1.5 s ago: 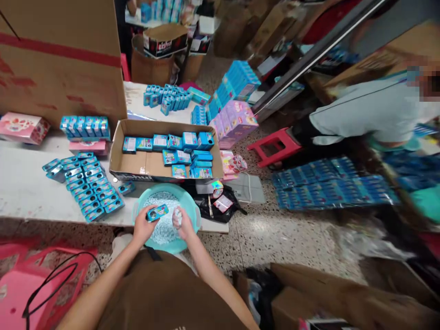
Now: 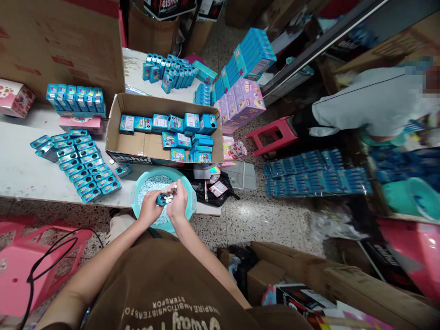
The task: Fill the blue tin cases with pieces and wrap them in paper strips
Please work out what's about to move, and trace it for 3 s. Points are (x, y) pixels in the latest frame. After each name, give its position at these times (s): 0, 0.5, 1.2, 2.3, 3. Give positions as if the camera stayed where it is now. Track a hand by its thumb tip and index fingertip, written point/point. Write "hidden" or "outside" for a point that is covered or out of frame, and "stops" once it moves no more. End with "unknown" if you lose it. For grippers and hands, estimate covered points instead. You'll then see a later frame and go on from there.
blue tin case: (161, 200) (163, 199) (150, 196) (52, 164) (49, 152)
left hand: (161, 203)/(167, 194) (162, 203)/(169, 192) (154, 199)/(151, 190) (57, 166)/(43, 165) (175, 140)/(176, 134)
right hand: (180, 180)/(174, 190) (182, 179)/(175, 190) (182, 190)/(180, 197) (156, 196)/(157, 203) (168, 202)/(167, 200)

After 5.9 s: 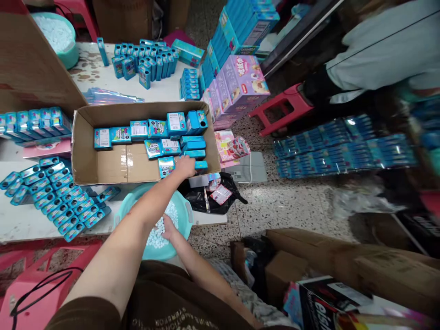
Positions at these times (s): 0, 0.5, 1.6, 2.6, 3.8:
blue tin case: (195, 166) (139, 212) (151, 226) (149, 226) (148, 220)
left hand: (198, 171)/(193, 163) (139, 220)/(132, 208) (135, 237)/(146, 224) (143, 239)/(144, 223) (145, 230)/(146, 215)

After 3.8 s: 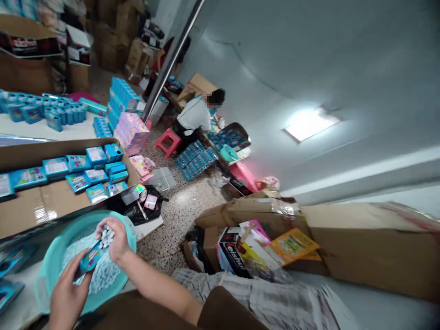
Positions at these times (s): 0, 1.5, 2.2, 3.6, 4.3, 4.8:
blue tin case: (91, 258) (99, 264) (96, 266) (85, 281) (89, 279) (94, 278)
handful of white pieces: (106, 237) (105, 252) hidden hidden hidden hidden
handful of white pieces: hidden hidden hidden (109, 243) (105, 262) (104, 266)
left hand: (89, 267)/(87, 250) (100, 272)/(96, 258) (90, 281)/(92, 262) (86, 289)/(84, 272) (87, 292)/(88, 271) (91, 290)/(92, 271)
right hand: (108, 222)/(102, 226) (112, 231)/(107, 240) (115, 232)/(111, 237) (112, 227)/(107, 233) (109, 237)/(105, 255) (114, 234)/(109, 251)

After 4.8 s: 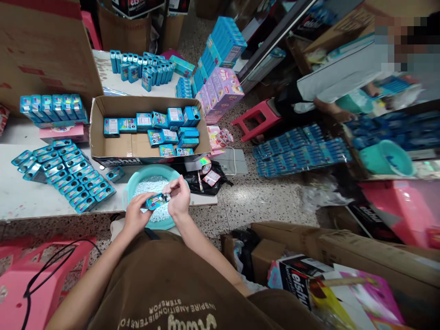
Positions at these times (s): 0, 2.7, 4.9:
blue tin case: (157, 201) hidden (35, 174)
blue tin case: (167, 149) (167, 149) (149, 155)
right hand: (181, 175)/(173, 187) (139, 189)/(139, 193) unknown

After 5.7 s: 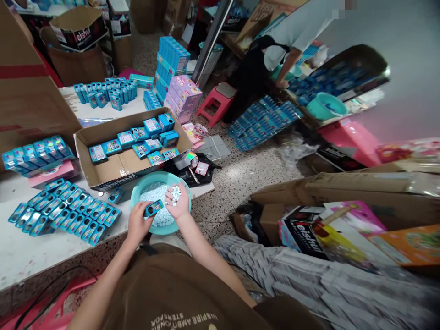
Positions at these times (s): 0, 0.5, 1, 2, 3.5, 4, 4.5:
blue tin case: (153, 208) (155, 208) (157, 202) (160, 200) (133, 209) (138, 205) (142, 201)
handful of white pieces: (175, 194) (165, 200) (164, 194) (167, 192) hidden hidden hidden
left hand: (154, 213)/(154, 203) (157, 212)/(159, 202) (162, 206)/(160, 196) (163, 204)/(163, 194) (142, 207)/(133, 202) unknown
right hand: (177, 183)/(175, 187) (169, 186)/(166, 194) (168, 179)/(165, 187) (172, 176)/(168, 185) (150, 213)/(147, 211) (167, 183)/(164, 182) (168, 190)/(167, 197)

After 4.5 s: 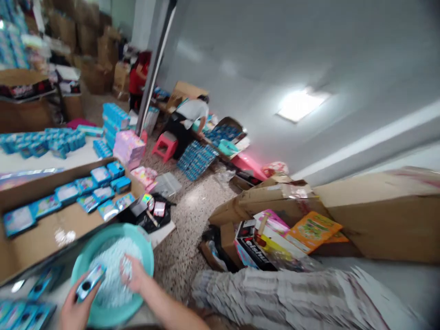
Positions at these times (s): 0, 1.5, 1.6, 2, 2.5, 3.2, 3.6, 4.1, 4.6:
blue tin case: (90, 282) (113, 279) (114, 279) (114, 275) (118, 275) (117, 280) stops
handful of white pieces: (126, 269) (117, 270) (117, 269) (119, 265) (124, 267) hidden hidden hidden hidden
left hand: (99, 283)/(91, 278) (116, 286)/(116, 270) (116, 286)/(116, 270) (116, 284)/(116, 269) (122, 277)/(119, 266) (123, 280)/(122, 268) stops
right hand: (125, 254)/(123, 265) (120, 251)/(116, 263) (120, 251)/(115, 264) (121, 249)/(114, 261) (126, 246)/(124, 264) (127, 250)/(124, 267) (128, 253)/(125, 266) stops

